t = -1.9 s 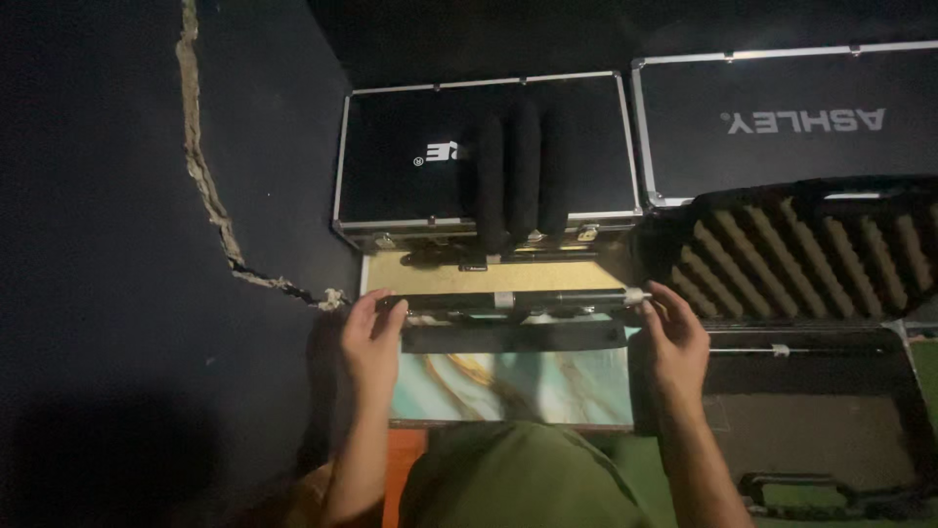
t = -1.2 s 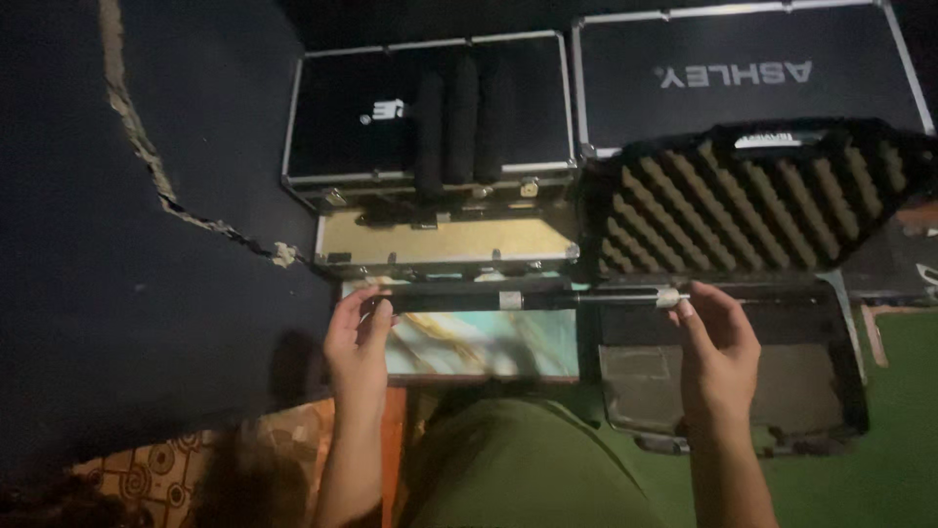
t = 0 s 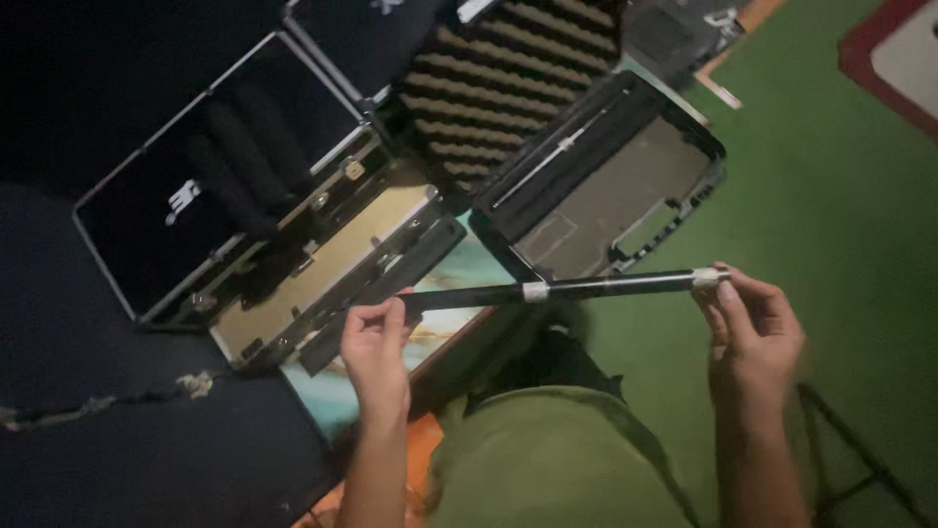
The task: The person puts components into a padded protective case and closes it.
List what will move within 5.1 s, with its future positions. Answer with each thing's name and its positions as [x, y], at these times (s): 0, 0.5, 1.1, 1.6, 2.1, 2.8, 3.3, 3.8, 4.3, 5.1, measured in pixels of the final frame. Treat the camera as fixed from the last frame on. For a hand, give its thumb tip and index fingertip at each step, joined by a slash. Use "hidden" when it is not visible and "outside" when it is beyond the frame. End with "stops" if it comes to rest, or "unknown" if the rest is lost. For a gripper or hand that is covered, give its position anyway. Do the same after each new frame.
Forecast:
black shotgun microphone with two tape bands: [560, 290] [724, 323] [857, 296] [814, 214] [708, 150] [624, 133] [615, 147] [614, 158] [614, 160] [593, 166]
left hand: [395, 307]/[391, 309] [569, 272]/[562, 266] [722, 251]/[706, 243] [691, 186]/[675, 168] [605, 170]/[582, 152] [572, 188]/[551, 182] [575, 190]/[559, 182] [576, 201]/[558, 190] [571, 199]/[560, 204] [605, 182]/[567, 165]
right hand: [726, 288]/[728, 279] [910, 388]/[916, 379] outside outside [865, 119]/[864, 93] [727, 61]/[715, 46] [698, 87]/[684, 76] [693, 100]/[678, 90] [698, 111]/[680, 96] [705, 94]/[694, 62]

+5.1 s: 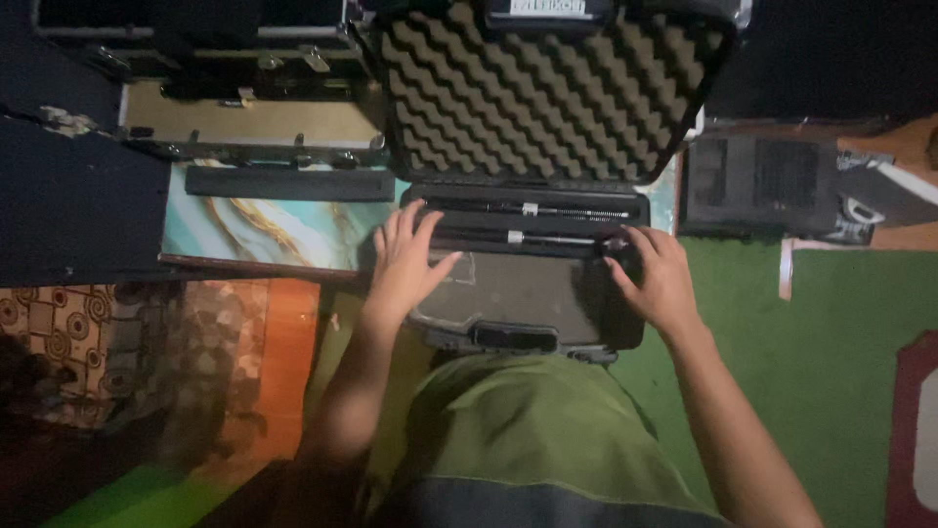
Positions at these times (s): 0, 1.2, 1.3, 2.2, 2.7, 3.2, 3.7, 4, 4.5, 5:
long slotted dark foam insert: [289, 183] [289, 183] [289, 183] [289, 183] [289, 183] [289, 183] [289, 183] [289, 183] [289, 183] [288, 216]
left hand: [454, 258]/[436, 216] [247, 445]/[211, 396] [212, 484]/[172, 442] outside [27, 515]/[20, 489] [4, 387]/[3, 362] [43, 247]/[53, 225] [71, 218]/[86, 195] [159, 212]/[153, 196] [197, 213]/[197, 209]
right hand: [611, 265]/[628, 230] [489, 278]/[470, 229] [448, 291]/[427, 245] [204, 385]/[192, 351] [145, 321]/[132, 289] [148, 246]/[152, 213] [186, 228]/[203, 192] [213, 235]/[236, 204] [302, 225]/[327, 207] [351, 216]/[380, 209]

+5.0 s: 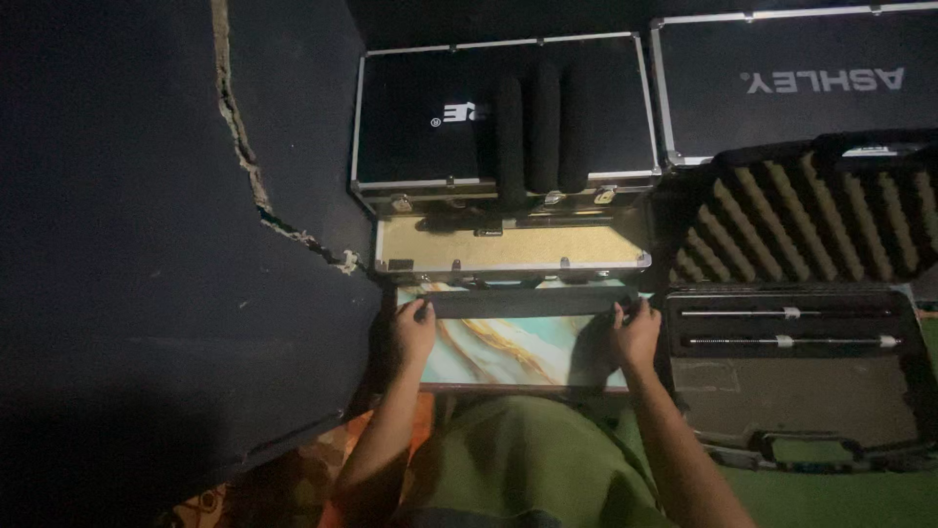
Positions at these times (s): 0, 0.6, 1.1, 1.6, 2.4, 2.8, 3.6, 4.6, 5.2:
long slotted dark foam insert: [528, 302] [529, 310] [547, 298] [552, 346] outside outside outside [842, 416] [826, 390]
left hand: [431, 304]/[423, 300] [425, 309]/[419, 307] [375, 299]/[373, 300] [389, 303]/[384, 290] [648, 410]/[641, 394] [735, 474]/[722, 452] [735, 422]/[741, 397] [720, 411]/[714, 398] [713, 387]/[712, 377]
right hand: [614, 299]/[642, 290] [626, 311]/[636, 304] [709, 306]/[721, 289] [736, 404]/[751, 387] outside outside outside outside [936, 391]/outside

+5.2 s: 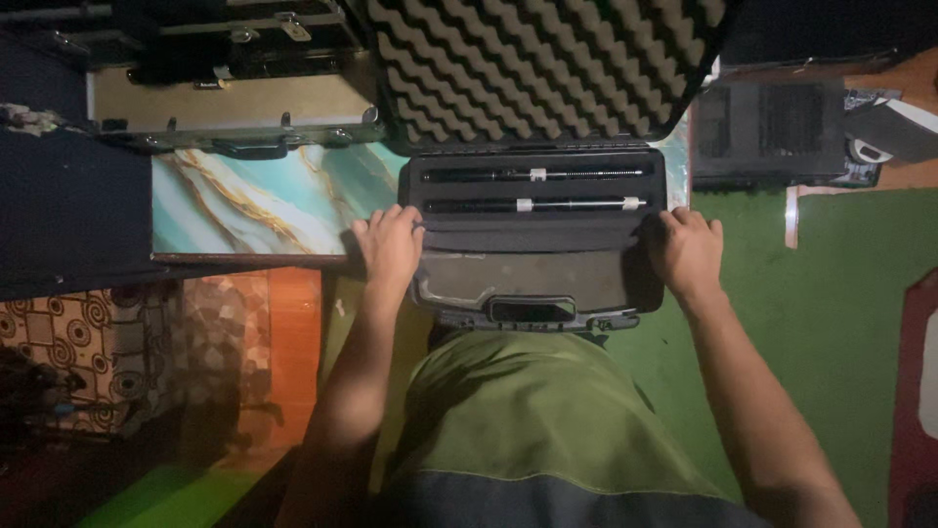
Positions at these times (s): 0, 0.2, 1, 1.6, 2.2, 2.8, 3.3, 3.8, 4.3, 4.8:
long slotted dark foam insert: [535, 233] [535, 231] [533, 234] [531, 231] [509, 232] stops
left hand: [420, 230]/[417, 220] [422, 225]/[416, 219] [490, 261]/[492, 237] [492, 249]/[484, 227] [461, 235]/[448, 220] [459, 304]/[454, 260] [269, 406]/[247, 365] outside/[91, 526] outside/[14, 527] outside
right hand: [650, 235]/[660, 219] [652, 229]/[660, 220] [594, 281]/[590, 236] [601, 258]/[587, 224] [624, 249]/[638, 214] [695, 299]/[705, 251] [546, 320]/[538, 270] [293, 377]/[281, 336] [174, 379]/[158, 341] [132, 279]/[121, 244]

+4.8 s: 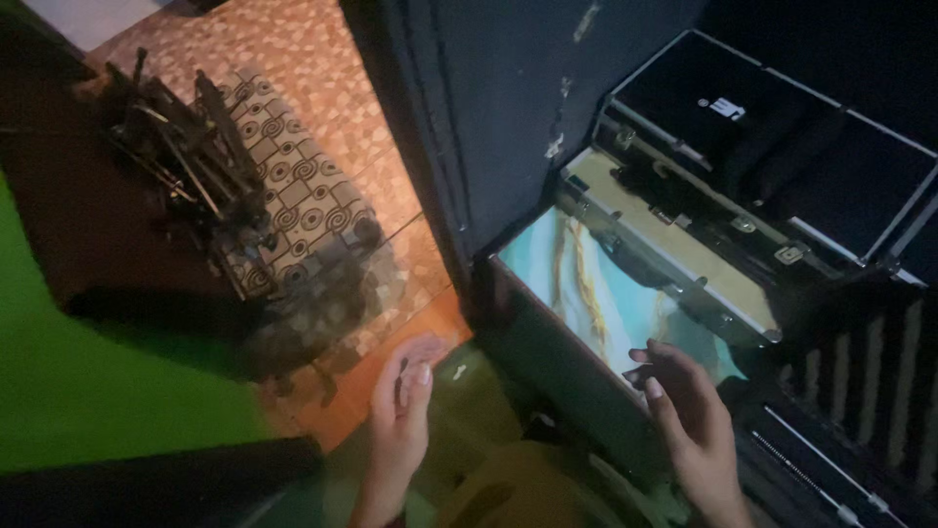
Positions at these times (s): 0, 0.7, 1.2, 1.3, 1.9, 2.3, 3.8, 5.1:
black shotgun microphone with one tape band: [687, 223] [687, 223] [687, 223] [687, 223] [687, 223] [658, 238] [669, 327] [626, 437]
left hand: [423, 366]/[432, 341] [563, 267]/[573, 252] [636, 219]/[651, 211] [638, 214]/[652, 203] [592, 192]/[593, 180] [602, 192]/[602, 173] [562, 236]/[568, 227] [535, 308]/[552, 298]
right hand: [653, 385]/[653, 347] [733, 365]/[747, 336] [741, 367]/[775, 353] [736, 362]/[769, 351] [729, 315]/[753, 314] [718, 310]/[743, 309] [793, 447]/[814, 434] outside

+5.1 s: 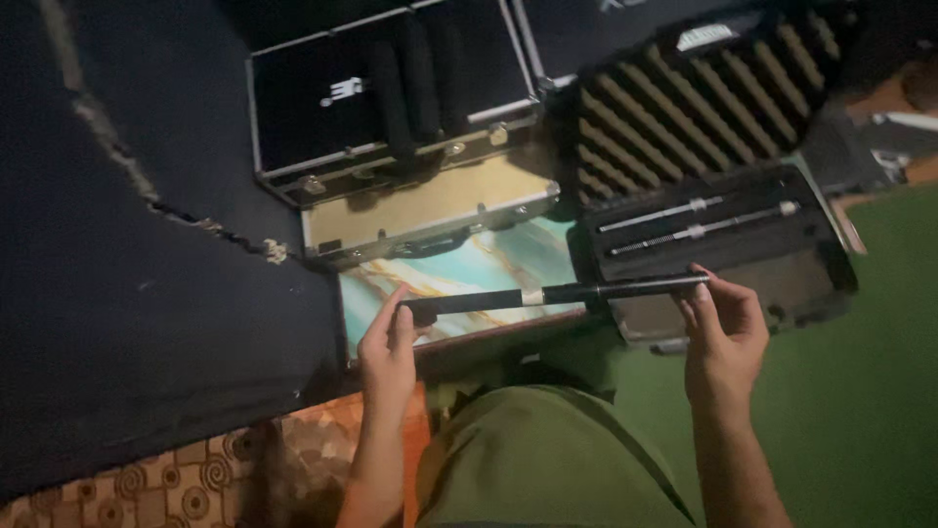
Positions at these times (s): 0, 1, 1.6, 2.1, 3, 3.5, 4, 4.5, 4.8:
black shotgun microphone with one tape band: [553, 295] [798, 461] outside [924, 377] [835, 243] [780, 246] [763, 253] stops
left hand: [405, 308]/[407, 286] [634, 336]/[632, 320] [772, 361]/[768, 343] [770, 308]/[767, 280] [728, 267]/[714, 248] [690, 275]/[680, 259] [677, 283]/[668, 265] [684, 277]/[678, 263] [675, 274]/[667, 267]
right hand: [704, 291]/[706, 284] outside outside outside [928, 245]/[924, 218] [861, 233]/[856, 213] [843, 239]/[838, 219] [843, 250]/[835, 226] [839, 247]/[841, 226]

